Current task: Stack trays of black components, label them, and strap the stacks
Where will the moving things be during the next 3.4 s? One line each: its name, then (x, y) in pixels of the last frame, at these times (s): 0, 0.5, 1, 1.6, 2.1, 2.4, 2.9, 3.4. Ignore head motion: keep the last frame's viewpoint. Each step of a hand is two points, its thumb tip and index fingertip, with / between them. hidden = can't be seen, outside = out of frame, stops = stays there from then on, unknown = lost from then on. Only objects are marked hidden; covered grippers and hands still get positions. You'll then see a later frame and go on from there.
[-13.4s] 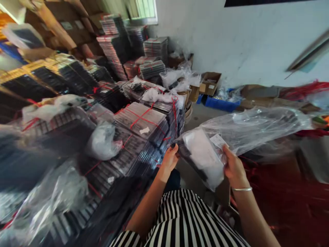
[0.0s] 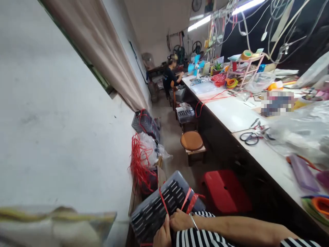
strapped stack of trays with black components: (162, 208) (157, 154) (172, 115) (202, 84) (206, 84) stops
right hand: (172, 228)/(176, 225) (155, 157)/(157, 155) (170, 106)/(169, 106) (195, 69)/(197, 68) (202, 70)/(206, 69) (202, 79)/(202, 82) (195, 96)/(195, 99) (194, 81)/(195, 81)

